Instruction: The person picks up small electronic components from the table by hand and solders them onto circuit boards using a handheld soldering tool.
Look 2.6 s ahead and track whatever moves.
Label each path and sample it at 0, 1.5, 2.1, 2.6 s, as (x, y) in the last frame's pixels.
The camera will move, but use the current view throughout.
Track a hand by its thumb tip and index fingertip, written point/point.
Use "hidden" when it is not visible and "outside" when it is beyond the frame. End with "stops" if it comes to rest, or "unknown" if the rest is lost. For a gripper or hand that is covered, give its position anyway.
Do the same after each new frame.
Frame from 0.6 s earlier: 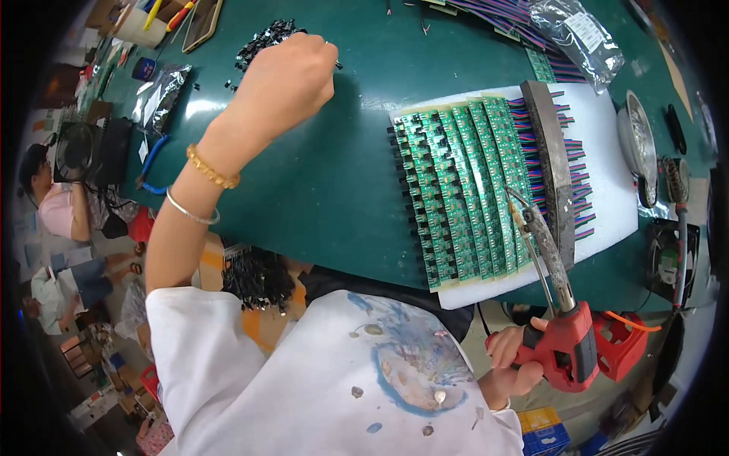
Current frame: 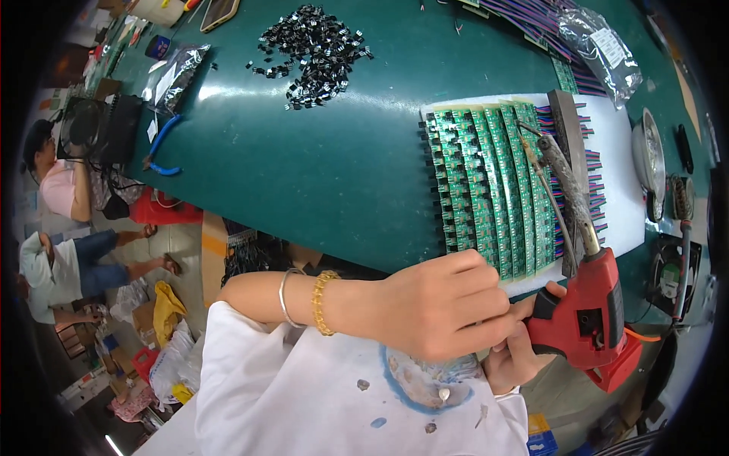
red soldering gun: (588, 264) (546, 345) (552, 356) (545, 354)
left hand: (483, 326)/(492, 320) (459, 213)/(475, 207) (460, 212)/(474, 208) unknown
right hand: (513, 321)/(557, 277) (500, 385)/(505, 371) (501, 388)/(499, 381) (503, 386)/(499, 376)

